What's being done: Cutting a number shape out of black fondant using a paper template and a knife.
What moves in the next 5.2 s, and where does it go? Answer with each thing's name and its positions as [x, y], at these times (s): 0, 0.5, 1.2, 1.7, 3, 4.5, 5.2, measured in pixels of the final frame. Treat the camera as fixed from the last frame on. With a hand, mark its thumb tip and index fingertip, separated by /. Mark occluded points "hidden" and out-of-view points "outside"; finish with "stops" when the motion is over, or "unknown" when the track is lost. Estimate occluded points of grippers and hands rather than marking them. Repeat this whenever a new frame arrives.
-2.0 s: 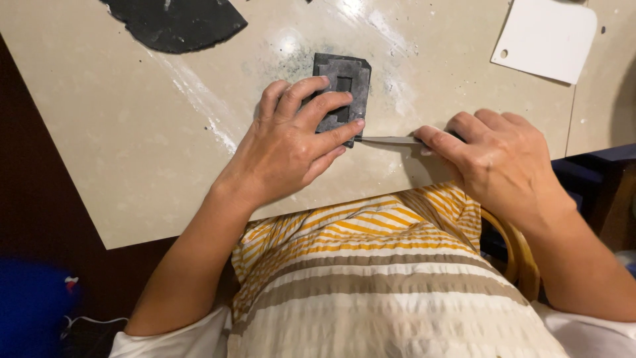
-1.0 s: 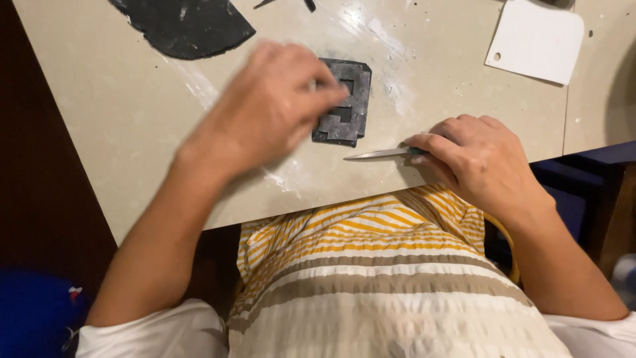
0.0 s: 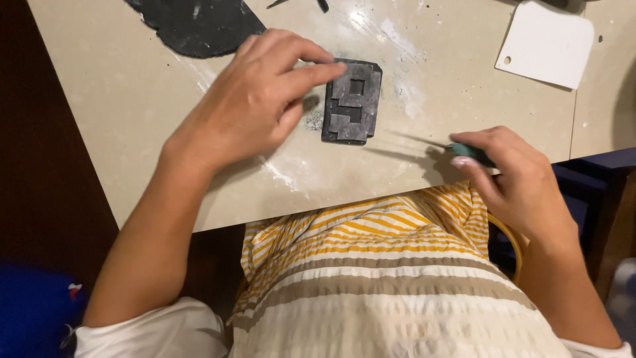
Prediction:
black fondant piece with number template: [352, 101] [351, 104] [373, 127] [375, 129] [392, 123] stops
knife with teal handle: [452, 148] [475, 135] [485, 143] [475, 148] [467, 173] [464, 163] [464, 163]
left hand: [299, 106]/[341, 76] [310, 112]/[347, 36] [359, 165]/[344, 84] [361, 161]/[366, 103] [392, 175]/[407, 138] [401, 163]/[401, 132] [402, 164]/[401, 132]
right hand: [454, 164]/[455, 142] [458, 163]/[469, 140] [489, 159]/[495, 139] [454, 164]/[466, 144] [483, 187]/[477, 165] [474, 174]/[471, 156] [474, 175]/[469, 154]

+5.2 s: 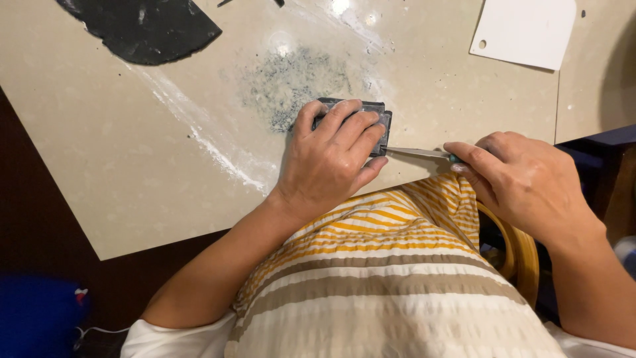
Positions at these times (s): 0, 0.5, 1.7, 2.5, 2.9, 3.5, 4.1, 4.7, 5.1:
black fondant piece with number template: [368, 119] [368, 119] [365, 125] [372, 134] [379, 135] [376, 133] [378, 132] [380, 131] [385, 125]
knife with teal handle: [447, 156] [447, 155] [469, 147] [458, 158] [454, 148] [453, 147] [453, 147] [452, 150] [452, 162]
left hand: [381, 161]/[377, 129] [381, 161]/[377, 129] [372, 163]/[357, 102] [381, 177]/[385, 138] [400, 151]/[371, 103] [395, 141]/[363, 86] [396, 139]/[362, 75] [398, 139]/[359, 72] [390, 161]/[389, 137]
right hand: [459, 168]/[452, 146] [457, 168]/[451, 146] [471, 169]/[474, 142] [466, 177]/[460, 147] [458, 164]/[459, 138] [456, 162]/[456, 136] [456, 163]/[456, 136] [457, 167]/[457, 141] [461, 179]/[455, 152]

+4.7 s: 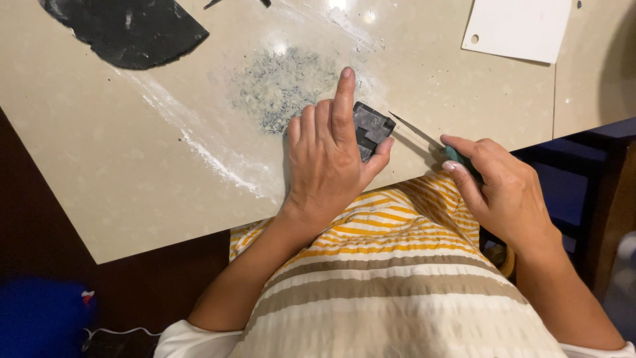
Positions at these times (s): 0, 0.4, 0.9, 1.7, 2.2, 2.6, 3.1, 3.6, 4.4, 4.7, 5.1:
black fondant piece with number template: [369, 131] [374, 126] [374, 126] [374, 126] [374, 126] [374, 126] [374, 126] [374, 126] [354, 147] stops
knife with teal handle: [444, 149] [446, 161] [452, 160] [451, 161] [451, 160] [451, 158] [486, 152] [496, 106] [487, 79] stops
small square black fondant offcut: hidden hidden hidden hidden hidden [393, 125] [426, 120] [417, 57] stops
left hand: [389, 139]/[344, 73] [381, 161]/[379, 137] [382, 149]/[383, 133] [379, 149]/[382, 131] [380, 151]/[382, 133] [380, 152]/[382, 135] [382, 154]/[383, 135] [404, 78]/[412, 65] [356, 189]/[332, 139] stops
right hand: [449, 166]/[449, 139] [454, 177]/[447, 150] [454, 177]/[449, 151] [453, 178]/[449, 152] [453, 177]/[447, 150] [460, 176]/[448, 148] [481, 172]/[477, 145] [495, 125]/[501, 102] [380, 157]/[376, 115] stops

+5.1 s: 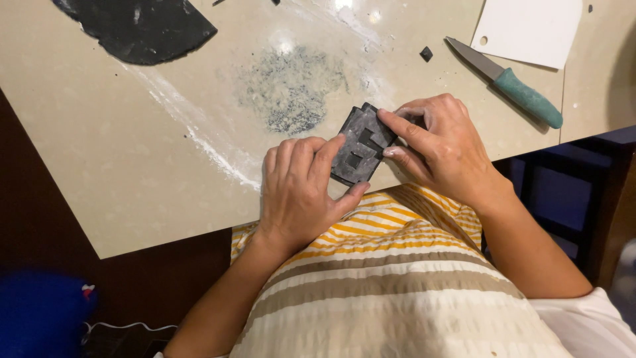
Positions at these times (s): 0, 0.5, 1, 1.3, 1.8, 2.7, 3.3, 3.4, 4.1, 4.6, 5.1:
black fondant piece with number template: [362, 145] [362, 145] [336, 143] [327, 130] [336, 125] [345, 133] [362, 163] [362, 163] [362, 163] [357, 160] [354, 160]
knife with teal handle: [503, 81] [503, 81] [503, 81] [487, 85] [467, 119] [383, 96] [450, 148] [441, 149] [446, 131] [399, 163] [383, 164]
left hand: [362, 186]/[340, 136] [364, 188]/[339, 130] [308, 171]/[323, 115] [286, 119]/[337, 75] [338, 171]/[320, 105] [344, 191]/[318, 86] [353, 202]/[357, 113] [360, 205]/[358, 149] [360, 196]/[365, 154] [347, 193]/[332, 120] [343, 187]/[309, 116]
right hand: [388, 155]/[383, 114] [394, 152]/[392, 110] [466, 120]/[483, 91] [498, 116]/[518, 92] [482, 124]/[484, 107] [408, 117]/[383, 93] [455, 164]/[451, 133] [452, 159]/[444, 132] [460, 141]/[452, 117] [389, 185]/[394, 140] [386, 184]/[392, 135]

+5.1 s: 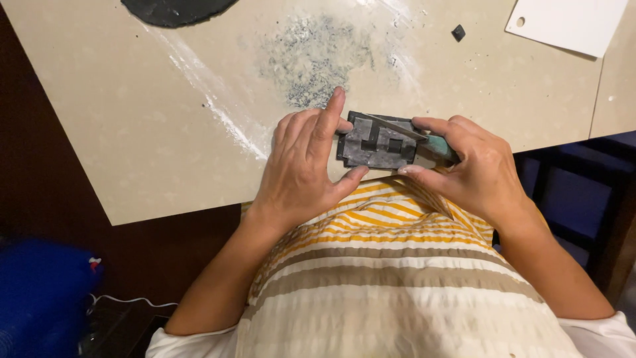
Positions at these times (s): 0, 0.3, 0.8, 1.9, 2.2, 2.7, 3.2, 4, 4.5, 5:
black fondant piece with number template: [378, 142] [377, 142] [378, 142] [381, 140] [381, 140] [381, 140] [388, 142] [359, 125] [359, 101] [363, 100]
knife with teal handle: [422, 141] [422, 140] [423, 140] [475, 132] [451, 137] [438, 129] [479, 133] [495, 137] [436, 160] [444, 159]
left hand: [362, 171]/[338, 91] [363, 171]/[332, 88] [362, 170]/[327, 87] [371, 185]/[390, 162] [371, 180]/[391, 161] [372, 182]/[391, 162] [377, 176]/[397, 92] [334, 106]/[440, 66] [333, 137]/[319, 88] [322, 109]/[321, 62]
right hand: [407, 171]/[418, 119] [408, 171]/[417, 120] [407, 170]/[418, 120] [478, 151]/[484, 120] [444, 149]/[438, 121] [434, 148]/[429, 117] [473, 160]/[475, 128] [483, 164]/[485, 134] [437, 186]/[435, 145] [443, 186]/[441, 146]

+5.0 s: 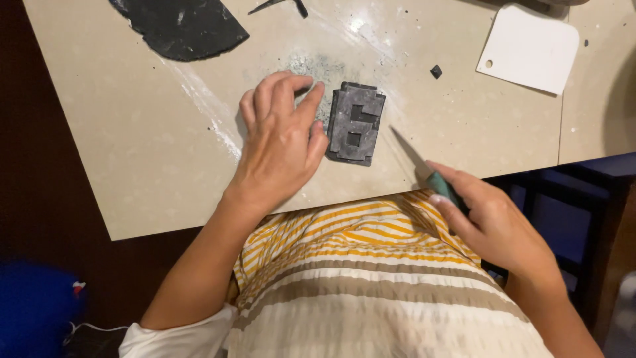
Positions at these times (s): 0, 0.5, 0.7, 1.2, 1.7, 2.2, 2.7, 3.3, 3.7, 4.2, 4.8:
knife with teal handle: [432, 178] [447, 170] [456, 152] [440, 168] [418, 178] [415, 178] [417, 178] [411, 179] [429, 172] stops
left hand: [321, 130]/[321, 90] [340, 134]/[331, 81] [380, 173]/[344, 96] [357, 166]/[336, 89] [363, 157]/[328, 87] [361, 160]/[358, 141] stops
right hand: [433, 203]/[429, 166] [448, 194]/[445, 160] [459, 174]/[458, 141] [448, 185]/[443, 154] [425, 204]/[419, 162] [422, 203]/[416, 161] [423, 203]/[418, 160] [424, 206]/[415, 163] [446, 192]/[433, 158] [439, 189]/[427, 159] [433, 191]/[427, 163]

